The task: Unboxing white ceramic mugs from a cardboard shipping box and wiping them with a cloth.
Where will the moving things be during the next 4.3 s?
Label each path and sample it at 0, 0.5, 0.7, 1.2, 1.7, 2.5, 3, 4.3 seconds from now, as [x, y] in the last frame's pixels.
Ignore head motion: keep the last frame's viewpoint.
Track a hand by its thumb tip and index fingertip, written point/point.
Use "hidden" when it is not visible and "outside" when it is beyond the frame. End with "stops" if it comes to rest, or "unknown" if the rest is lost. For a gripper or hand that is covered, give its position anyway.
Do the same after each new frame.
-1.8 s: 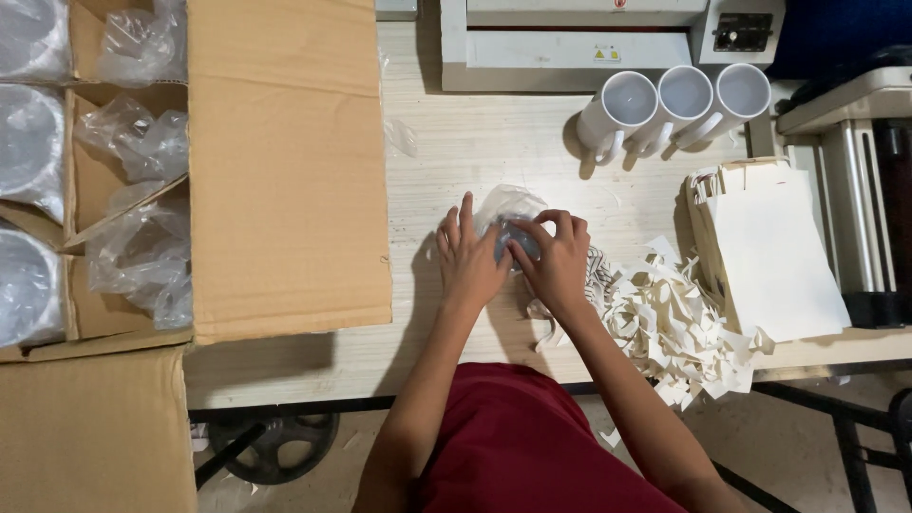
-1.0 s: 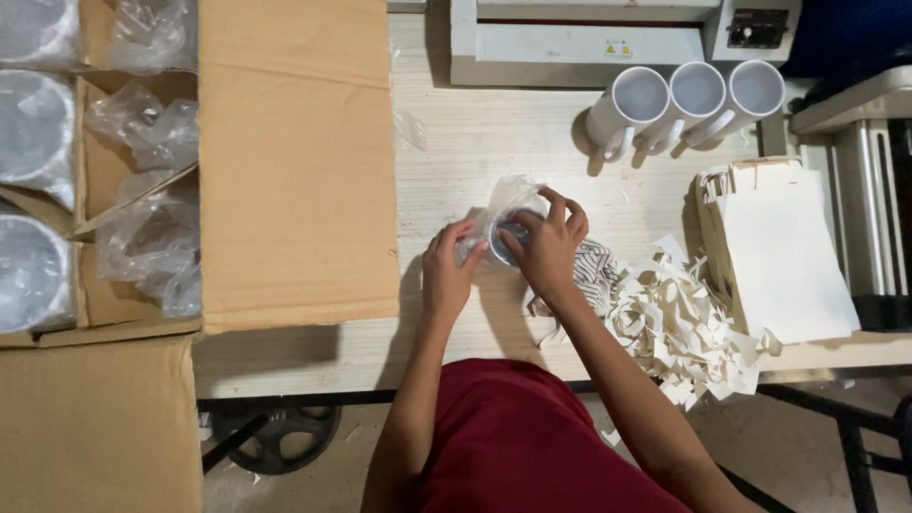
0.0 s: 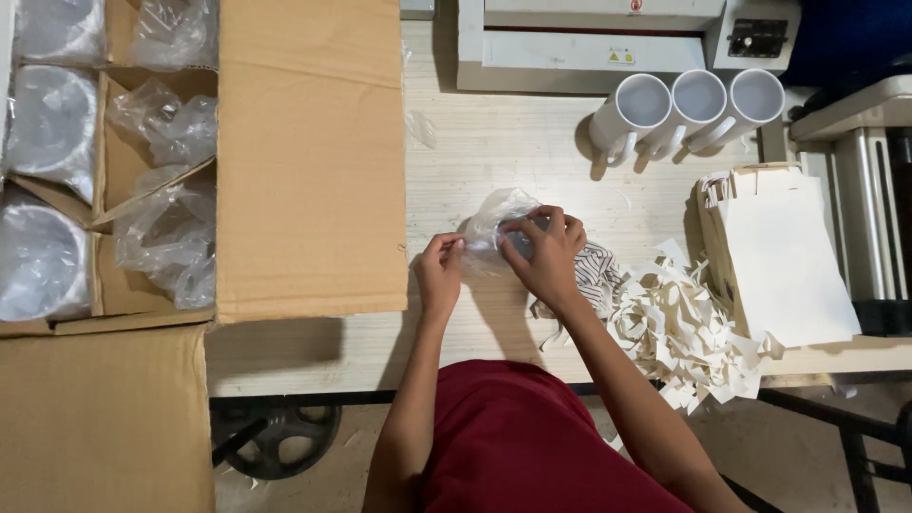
clear plastic bag: [494, 221] [494, 229] [492, 229] [495, 227] [489, 234] [488, 235] [489, 234] [522, 229]
left hand: [460, 242]/[460, 238] [457, 243]/[457, 236] [453, 249]/[454, 231] [485, 259]/[483, 260] [467, 248]/[461, 248] [479, 261]/[468, 240] [487, 261]/[471, 236] [534, 274]/[505, 210]
right hand: [502, 245]/[507, 233] [505, 262]/[513, 248] [509, 265]/[512, 255] [509, 264]/[521, 257] [512, 263]/[524, 258] [518, 260]/[525, 251] [538, 276]/[545, 269] [564, 234]/[562, 237]

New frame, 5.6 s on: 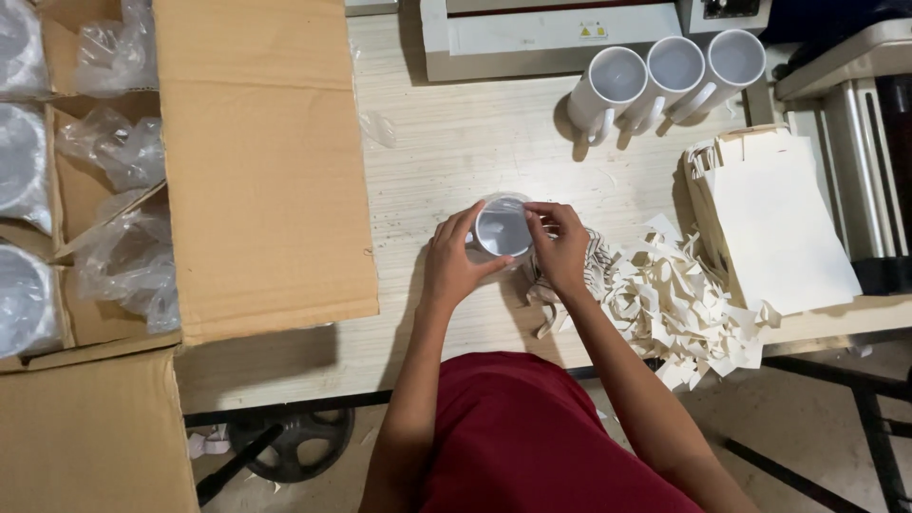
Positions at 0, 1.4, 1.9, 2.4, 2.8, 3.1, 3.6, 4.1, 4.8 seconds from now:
white ceramic mug: [503, 229] [509, 229] [505, 230] [505, 230] [509, 231] [503, 228] [512, 233] [519, 224] [521, 226]
clear plastic bag: [504, 214] [525, 252] [498, 258] [485, 257] [481, 254] [474, 246] [476, 257] [472, 248] [447, 245]
left hand: [515, 262]/[483, 202] [517, 269]/[477, 206] [505, 261]/[470, 205] [493, 261]/[464, 217] [484, 268]/[455, 232] [479, 258]/[459, 233] [479, 265]/[462, 236] [474, 261]/[456, 249] [428, 253]/[420, 242]
right hand: [529, 214]/[528, 206] [555, 205]/[546, 202] [528, 214]/[520, 206] [533, 212]/[521, 206] [514, 239]/[536, 191] [495, 274]/[500, 185] [503, 269]/[517, 189] [498, 260]/[528, 180] [505, 255]/[536, 188]

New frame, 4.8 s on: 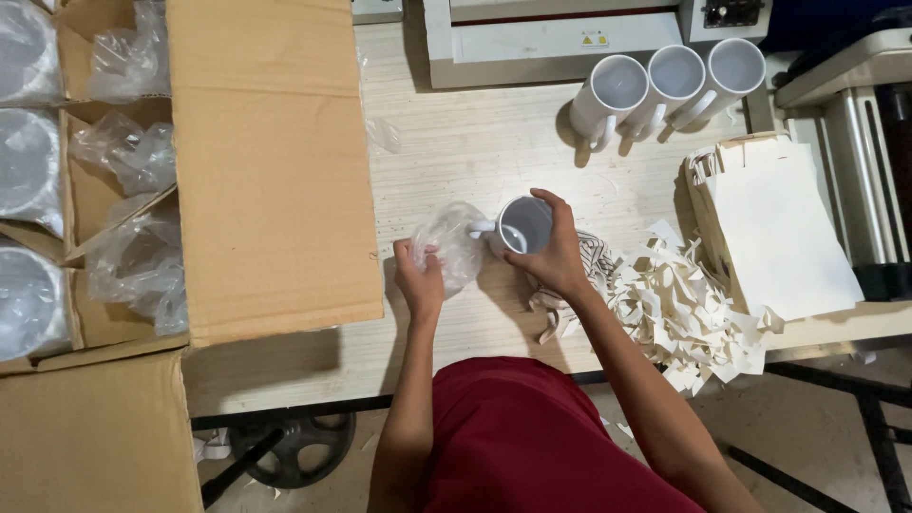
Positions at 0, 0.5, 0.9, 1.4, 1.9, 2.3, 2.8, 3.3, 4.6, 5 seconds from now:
clear plastic bag: [449, 247] [469, 249] [493, 249] outside outside outside outside outside hidden hidden
striped cloth: [589, 269] [589, 269] [589, 269] [589, 269] [589, 269] [589, 269] [589, 269] [589, 269] [596, 279] [590, 300]
left hand: [430, 254]/[421, 244] [452, 231]/[458, 244] [484, 242]/[474, 218] [57, 20]/outside outside outside outside outside [485, 230]/[485, 216] [480, 216]/[483, 220]
right hand: [506, 257]/[538, 190] [501, 277]/[555, 199] [522, 276]/[555, 222] [515, 277]/[546, 234] [518, 277]/[545, 239] [520, 271]/[545, 237] [520, 271]/[546, 237] [533, 266]/[550, 233] [634, 260]/[621, 271] [636, 261]/[602, 260]

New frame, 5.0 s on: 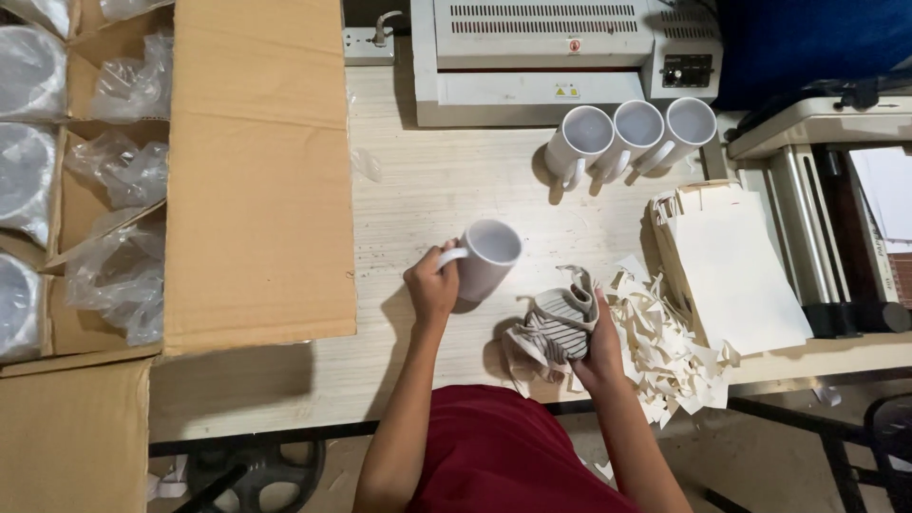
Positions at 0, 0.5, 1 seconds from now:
white ceramic mug: [486, 256] [491, 269] [504, 284]
striped cloth: [556, 328] [577, 304] [493, 283]
left hand: [453, 245]/[456, 249] [454, 271]/[467, 267] [465, 277]/[476, 269]
right hand: [599, 290]/[568, 290] [617, 285]/[615, 271] [523, 330]/[504, 293]

